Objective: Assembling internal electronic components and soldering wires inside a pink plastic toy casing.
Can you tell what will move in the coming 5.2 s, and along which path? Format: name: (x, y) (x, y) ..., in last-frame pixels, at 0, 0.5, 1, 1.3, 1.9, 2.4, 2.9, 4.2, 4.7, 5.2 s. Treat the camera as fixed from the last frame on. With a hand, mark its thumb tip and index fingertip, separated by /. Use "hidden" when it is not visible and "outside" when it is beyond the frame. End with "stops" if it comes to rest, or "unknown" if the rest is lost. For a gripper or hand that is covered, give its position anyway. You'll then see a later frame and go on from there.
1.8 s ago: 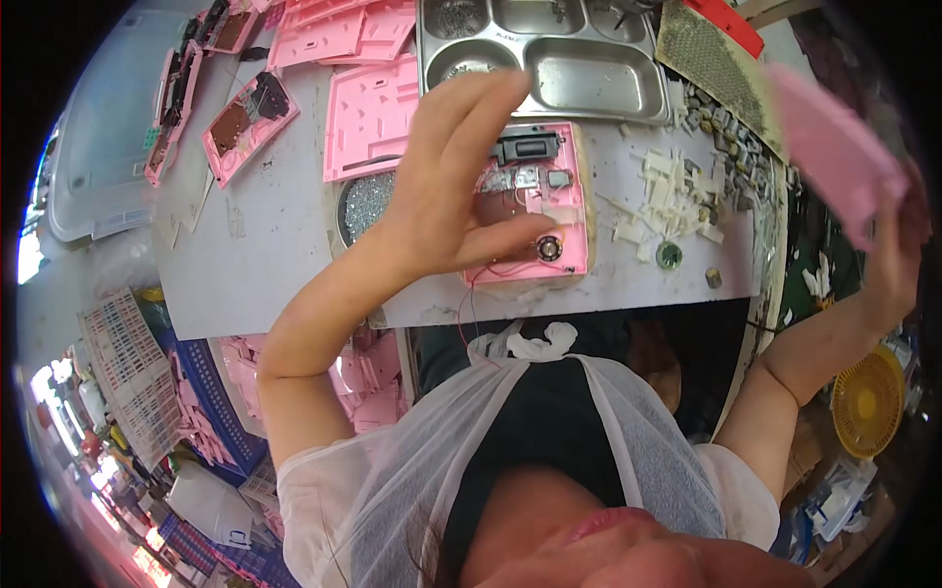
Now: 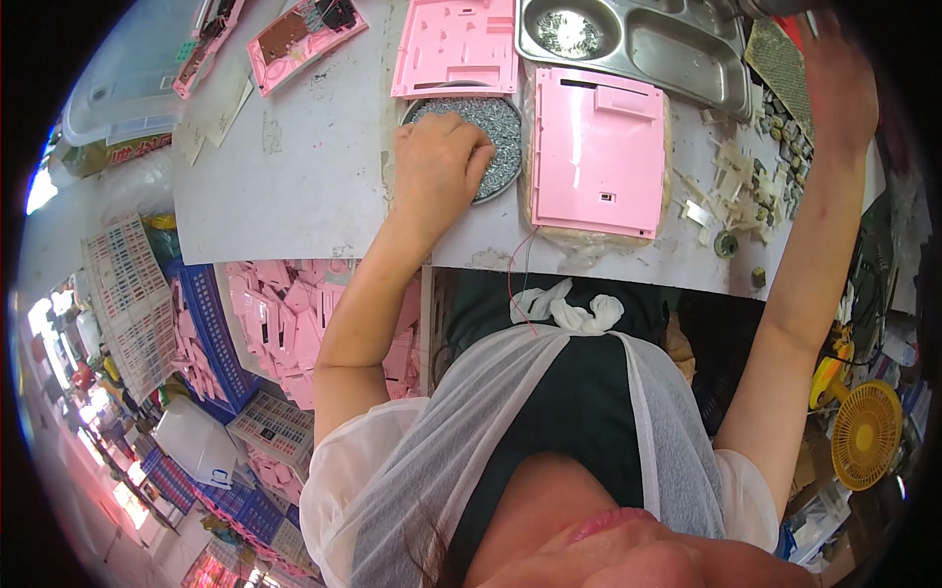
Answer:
gray electric screwdriver: hidden (818, 173) (811, 257) (815, 257) (818, 276) (787, 326) (833, 318) (830, 204) (839, 231) (850, 169)
left hand: (490, 149)/(480, 149) (540, 157)/(533, 153) (610, 212)/(607, 208) (609, 211)/(604, 205) (476, 159)/(471, 138) (467, 142)/(461, 138) (618, 239)/(618, 236) (623, 173)/(593, 177) (630, 185)/(635, 175) (565, 135)/(560, 119)

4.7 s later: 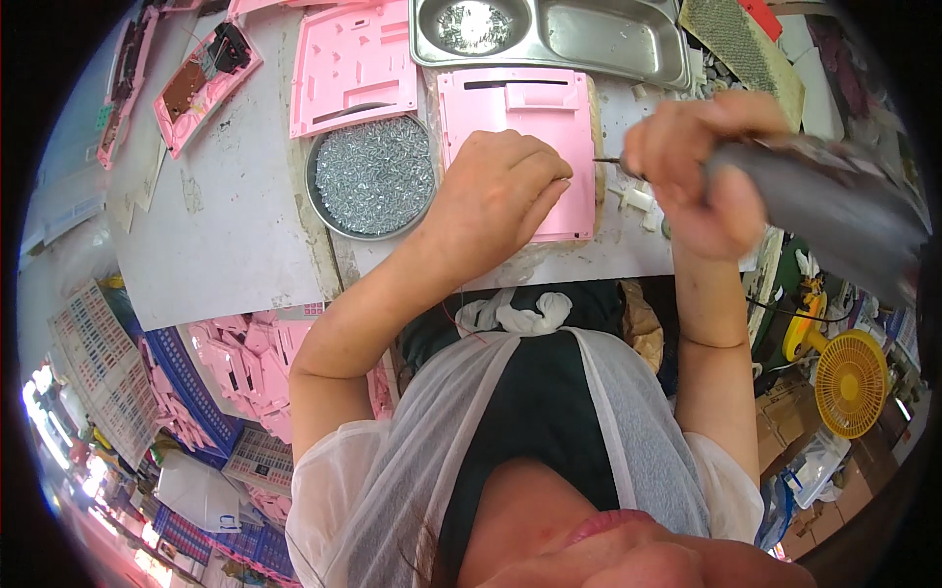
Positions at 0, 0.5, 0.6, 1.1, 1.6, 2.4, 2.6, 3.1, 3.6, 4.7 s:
gray electric screwdriver: (802, 203) (810, 132) (780, 80) (800, 84) (753, 151) outside outside (707, 82) (630, 45) (670, 253)
left hand: (558, 184)/(561, 174) (477, 144)/(469, 128) (409, 152)/(399, 141) (399, 161)/(390, 161) (479, 187)/(474, 176) (396, 156)/(384, 168) (422, 158)/(408, 159) (449, 165)/(436, 154) (414, 159)/(404, 160) (455, 121)/(459, 93)
right hand: (696, 172)/(685, 106) (722, 94)/(700, 47) (685, 48)/(672, 19) (702, 34)/(669, 1) (586, 184)/(529, 94) (446, 9)/(445, 7) outside (426, 115)/(417, 70) (394, 130)/(423, 101) (440, 308)/(458, 271)

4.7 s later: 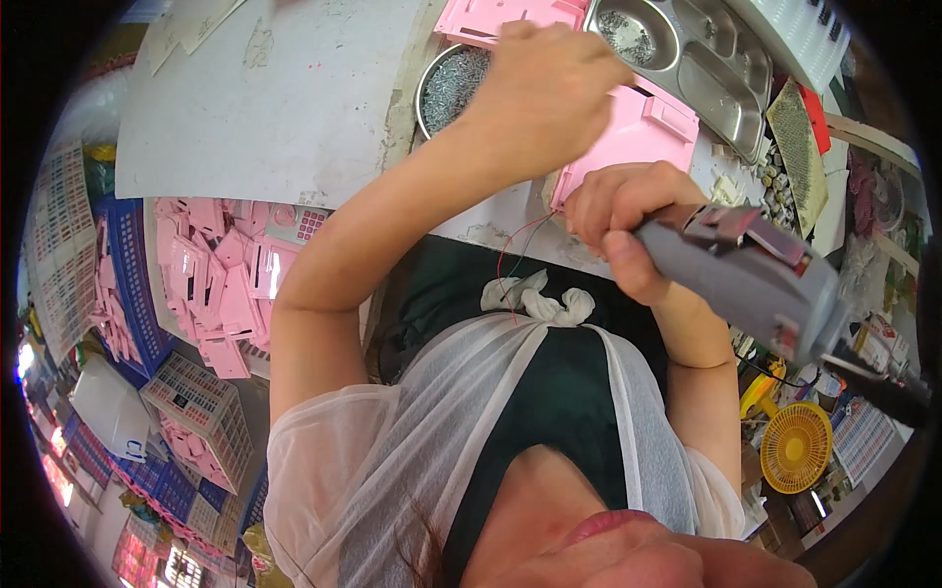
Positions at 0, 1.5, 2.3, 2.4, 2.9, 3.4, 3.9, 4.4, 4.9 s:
gray electric screwdriver: (739, 275) (848, 234) (843, 205) (842, 200) (838, 182) stops
pink toy casing with electronics: hidden outside (636, 187) (657, 181) (646, 160) (628, 156) (637, 156) stops
left hand: (600, 102)/(618, 83) outside (589, 131)/(591, 91) (579, 125)/(583, 104) (563, 231)/(566, 195) (607, 240)/(619, 231) (624, 241)/(640, 214) (595, 256)/(623, 239) (551, 209)/(548, 207)
right hand: (597, 245)/(620, 220) (861, 295)/(870, 229) (689, 165)/(675, 145) (704, 174)/(686, 144) (672, 179)/(666, 155) (667, 160)/(690, 174) (658, 214)/(665, 209) (624, 258)/(632, 217) (604, 253)/(607, 216)

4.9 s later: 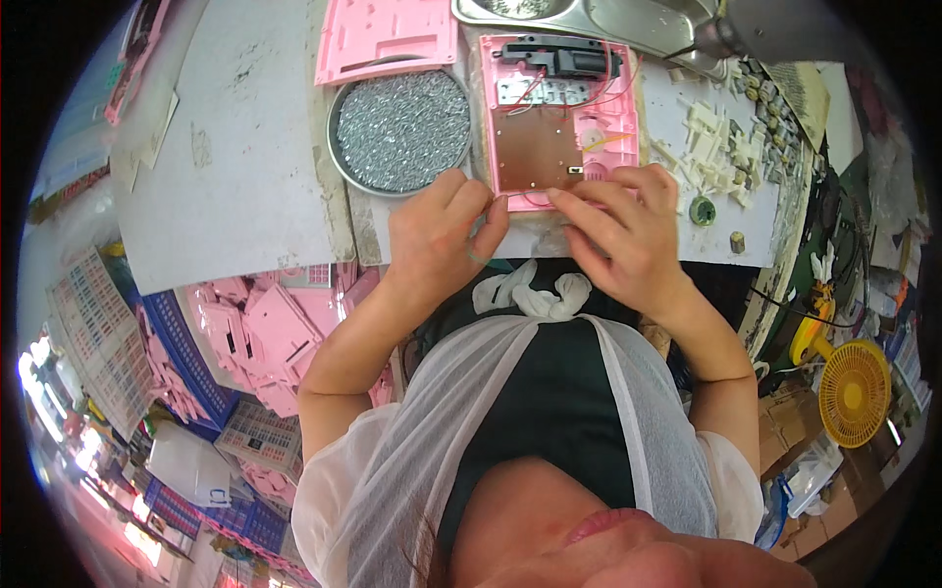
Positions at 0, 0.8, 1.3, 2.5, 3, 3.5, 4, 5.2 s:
pink toy casing with electronics: (559, 122) (559, 122) (559, 122) (562, 124) (567, 118) (580, 122) stops
white plastic latch piece: hidden hidden hidden hidden (709, 119) (785, 120) (784, 140) (666, 104)
left hand: (499, 204)/(492, 206) (503, 225)/(508, 204) (512, 230)/(516, 209) (499, 222)/(506, 203) (498, 220)/(504, 199) outside outside (590, 109)/(595, 87)
right hand: (571, 234)/(555, 196) outside unknown

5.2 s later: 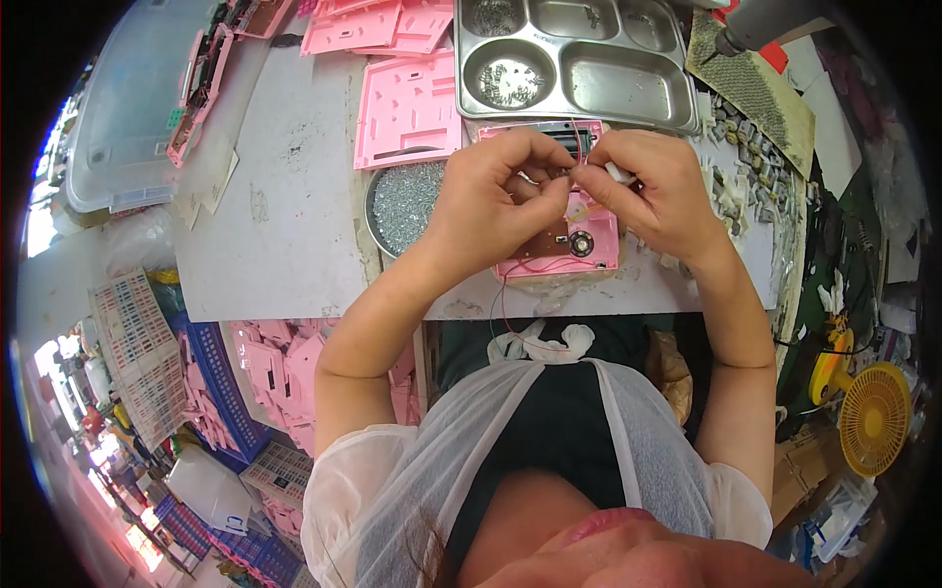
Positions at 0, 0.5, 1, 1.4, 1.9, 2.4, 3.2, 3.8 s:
white plastic latch piece: (620, 172) (634, 157) (652, 160) (639, 80) (635, 204) (689, 213) (595, 208) (594, 210)
left hand: (560, 187)/(563, 167) (584, 172)/(585, 154) (594, 152)/(583, 145) (580, 136)/(581, 155) (568, 205)/(583, 202) (587, 238)/(577, 219) (551, 245)/(555, 235) (553, 250)/(568, 232)
right hand: (577, 176)/(596, 171) (595, 153)/(596, 165) (608, 145)/(610, 132) (630, 79)/(630, 69) (587, 193)/(581, 171) (697, 234)/(669, 198) (615, 223)/(612, 199) (597, 222)/(593, 201)

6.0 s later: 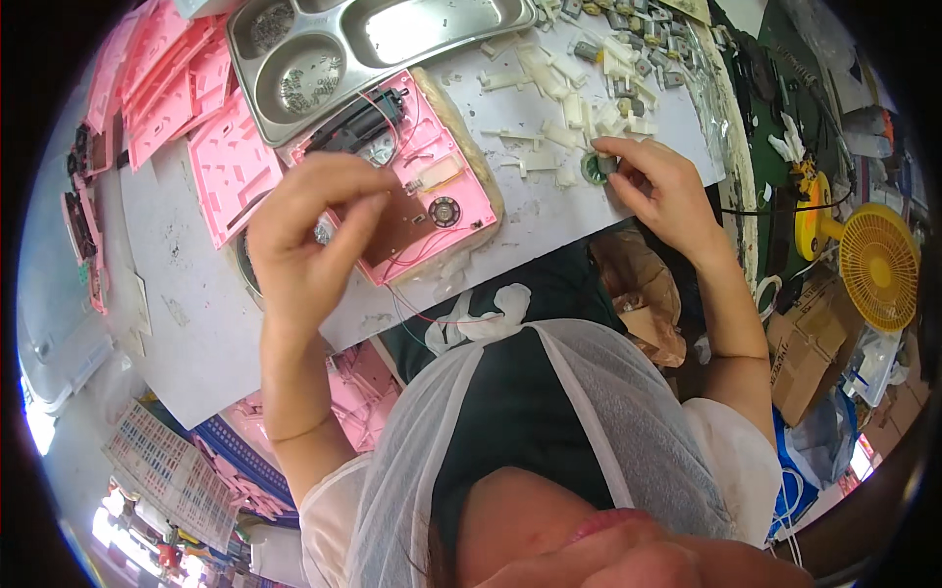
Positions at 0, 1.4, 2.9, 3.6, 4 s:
small silver motor: (605, 163) (566, 207) (506, 257) (497, 220) (505, 157)
left hand: (370, 192)/(378, 176) (505, 255)/(478, 221) (471, 257)/(460, 253) (404, 190)/(394, 178) (393, 171)/(383, 168)
right hand: (620, 177)/(601, 145) (568, 230)/(556, 173) (502, 270)/(483, 245) (497, 238)/(481, 210) (510, 174)/(495, 142)

